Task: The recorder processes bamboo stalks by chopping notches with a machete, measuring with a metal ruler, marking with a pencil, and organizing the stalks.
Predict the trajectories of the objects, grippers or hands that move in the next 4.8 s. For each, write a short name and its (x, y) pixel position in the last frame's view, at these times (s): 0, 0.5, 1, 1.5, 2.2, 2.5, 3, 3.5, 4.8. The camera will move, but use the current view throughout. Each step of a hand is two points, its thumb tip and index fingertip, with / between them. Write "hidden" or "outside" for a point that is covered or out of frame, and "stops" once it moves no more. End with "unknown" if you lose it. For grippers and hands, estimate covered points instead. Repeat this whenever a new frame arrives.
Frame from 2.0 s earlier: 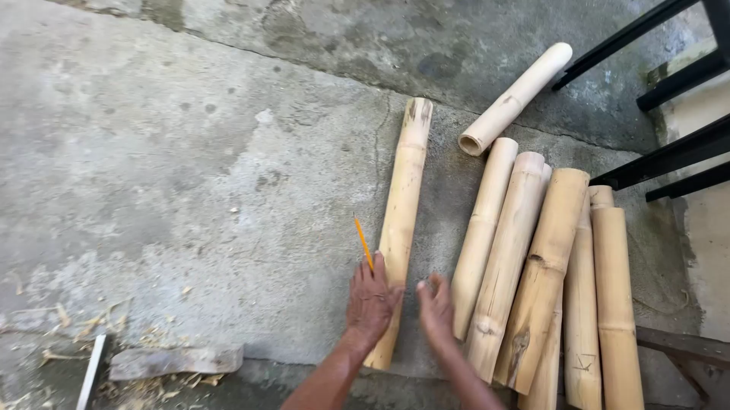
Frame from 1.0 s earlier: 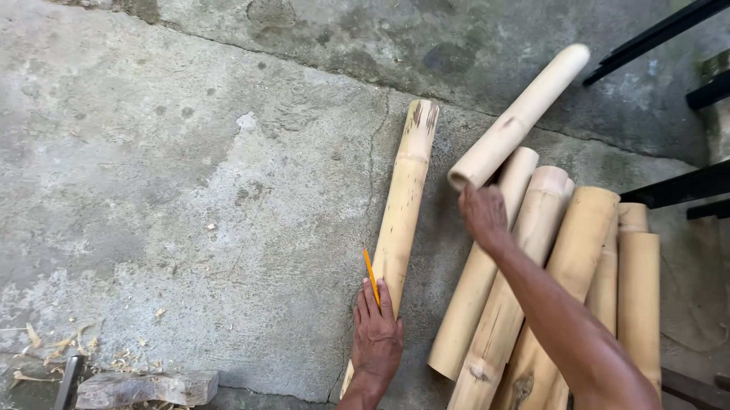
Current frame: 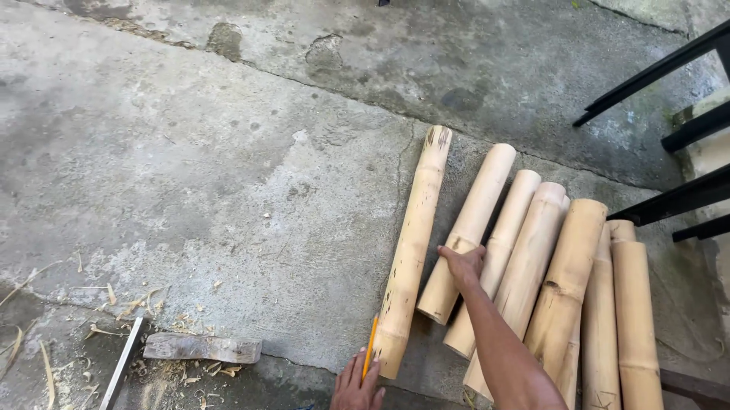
thick pale bamboo stalk: (468, 232) (448, 237) (312, 308) (168, 367) outside outside outside outside outside
orange pencil: (370, 346) (290, 331) (245, 378) outside outside outside outside outside outside
left hand: (381, 391)/(375, 358) (314, 366)/(306, 350) (286, 400)/(298, 368) outside/(210, 390) outside outside outside outside outside
right hand: (442, 250)/(484, 250) (443, 266)/(447, 251) (325, 333)/(323, 328) (184, 368)/(189, 359) outside outside outside outside outside

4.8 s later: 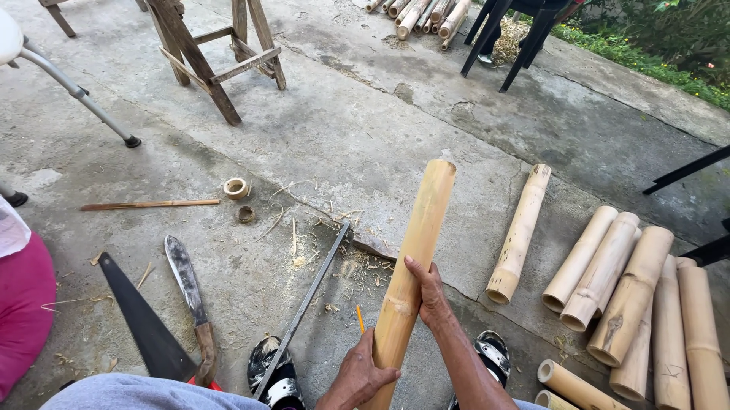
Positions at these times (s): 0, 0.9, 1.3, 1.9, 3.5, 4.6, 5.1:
thick pale bamboo stalk: (409, 282) (413, 278) (464, 259) (483, 172) hidden (445, 200) (446, 198)
orange pencil: (360, 319) (361, 315) (372, 318) (335, 358) (324, 299) stops
machete with wooden handle: (193, 303) (193, 303) (193, 303) (193, 303) (193, 303) (199, 307) (227, 259)
left hand: (399, 376)/(374, 330) (397, 372)/(379, 327) (401, 376)/(389, 335) (357, 399)/(355, 387) (295, 316)/(293, 318) (227, 330)/(209, 335) (246, 293)/(238, 300)
right hand: (408, 260)/(413, 258) (416, 253)/(417, 252) (492, 200)/(492, 179) (516, 125)/(564, 97) unknown

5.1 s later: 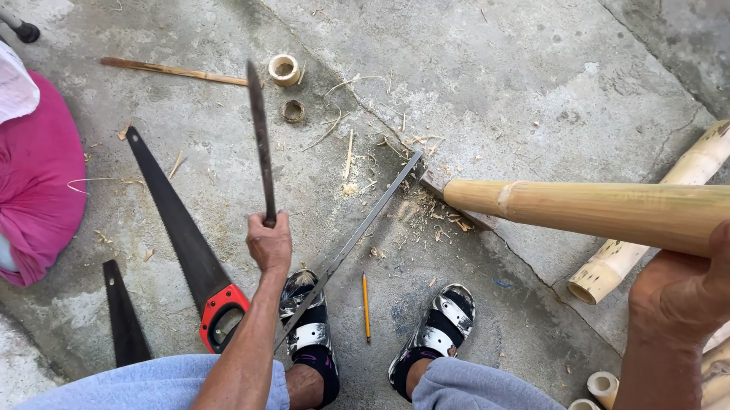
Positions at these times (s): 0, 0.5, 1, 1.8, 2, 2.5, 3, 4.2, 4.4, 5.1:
thick pale bamboo stalk: (593, 212) (597, 209) (599, 223) (615, 238) (611, 226) (616, 240) (615, 245) (622, 260) (620, 257) (626, 260)
machete with wooden handle: (263, 159) (378, 134) (483, 206) (491, 185) (563, 191) (556, 207) (555, 207) (495, 203) (480, 191) (480, 194)
left hand: (281, 214)/(271, 220) (356, 211)/(348, 211) (449, 247)/(434, 261) (468, 227)/(452, 244) (489, 233)/(469, 249) (499, 250)/(476, 265) (497, 249)/(476, 265) (463, 236)/(447, 254) (458, 230)/(445, 251) (460, 236)/(446, 254)
right hand: (721, 230)/outside outside outside (728, 283)/outside outside outside outside outside stops

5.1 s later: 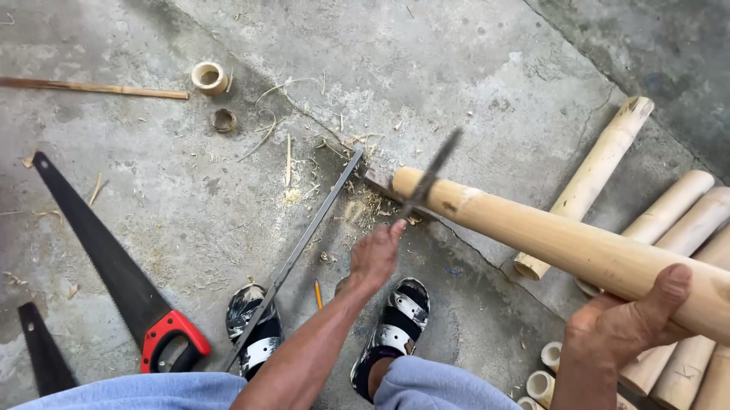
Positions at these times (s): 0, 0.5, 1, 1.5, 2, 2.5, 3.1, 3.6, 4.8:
thick pale bamboo stalk: (561, 241) (563, 239) (561, 251) (561, 239) (559, 248) (550, 252) (548, 263) (543, 264) (538, 261)
machete with wooden handle: (424, 186) (419, 179) (413, 187) (420, 179) (469, 195) (488, 209) (399, 189) (470, 211) (380, 194)
left hand: (409, 229)/(398, 247) (406, 228)/(398, 251) (396, 227)/(388, 247) (396, 223)/(385, 239) (432, 243)/(410, 258) (427, 249)/(406, 265) (385, 231)/(375, 253) (429, 258)/(410, 275) (358, 230)/(351, 259)
right hand: (671, 278)/(723, 289) (675, 280)/(722, 292) (671, 286)/(717, 283) (673, 288)/(717, 258) (653, 307)/(665, 276) (636, 312)/(685, 285) (635, 324)/(676, 296) (611, 328)/(668, 303) (611, 322)/(668, 272)

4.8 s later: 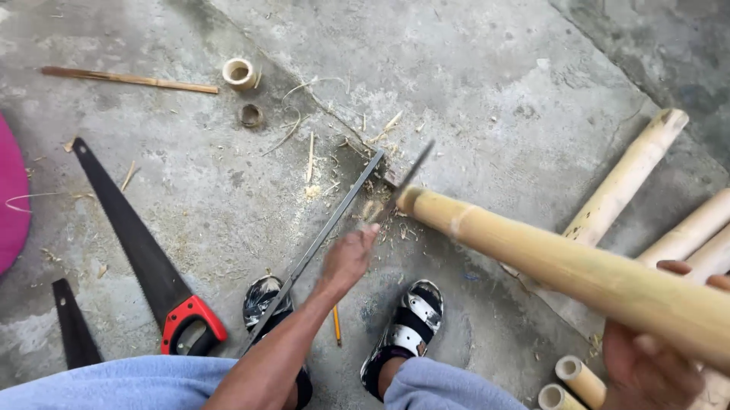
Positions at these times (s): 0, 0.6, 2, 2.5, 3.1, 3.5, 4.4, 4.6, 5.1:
thick pale bamboo stalk: (561, 264) (567, 240) (569, 249) (576, 245) (579, 252) (574, 252) (572, 228) (569, 234) (576, 243)
machete with wooden handle: (399, 190) (403, 173) (519, 204) (503, 196) (460, 181) (476, 190) (438, 163) (462, 179) (408, 168)
left hand: (376, 225)/(367, 253) (379, 230)/(368, 245) (458, 242)/(436, 254) (456, 242)/(435, 255) (432, 216)/(415, 241) (445, 227)/(428, 245) (415, 205)/(400, 222) (425, 211)/(411, 222) (386, 215)/(384, 239)
right hand: (637, 332)/(703, 282) (598, 287)/(684, 249) (623, 296)/(657, 259) (635, 297)/(660, 263) (648, 303)/(673, 269) (653, 303)/(680, 269) (661, 290)/(693, 252) (666, 295)/(688, 262) (674, 300)/(697, 264)

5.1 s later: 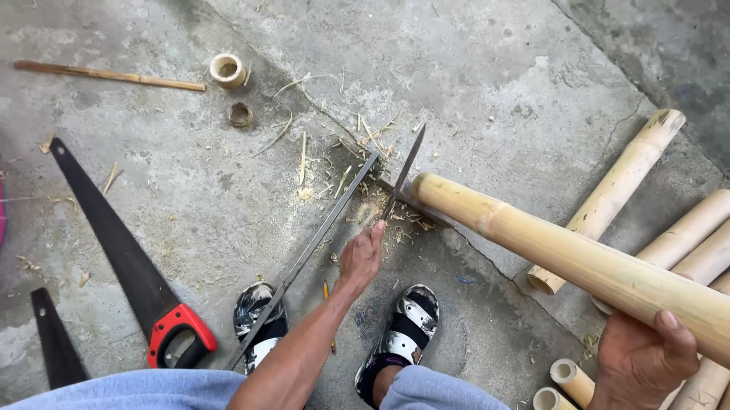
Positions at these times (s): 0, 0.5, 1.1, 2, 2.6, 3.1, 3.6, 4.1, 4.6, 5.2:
thick pale bamboo stalk: (567, 255) (581, 259) (584, 261) (583, 261) (590, 253) (579, 231) (570, 233) (567, 264) (564, 262) (567, 267)
machete with wooden handle: (400, 180) (394, 188) (397, 189) (397, 185) (396, 185) (396, 189) (392, 188) (478, 216) (501, 209) (510, 222)
left hand: (379, 227)/(377, 251) (373, 232)/(372, 257) (374, 231)/(371, 250) (374, 230)/(371, 251) (374, 230)/(372, 251) (373, 232)/(370, 251) (370, 229)/(370, 249) (437, 260)/(421, 281) (444, 257)/(429, 273) (464, 271)/(446, 283)
right hand: (663, 312)/(683, 276) (640, 305)/(687, 271) (603, 302)/(677, 274) (602, 298)/(677, 268) (608, 288)/(676, 252) (684, 296)/outside (719, 282)/(721, 259) (694, 345)/(726, 309) (698, 343)/outside (713, 348)/outside

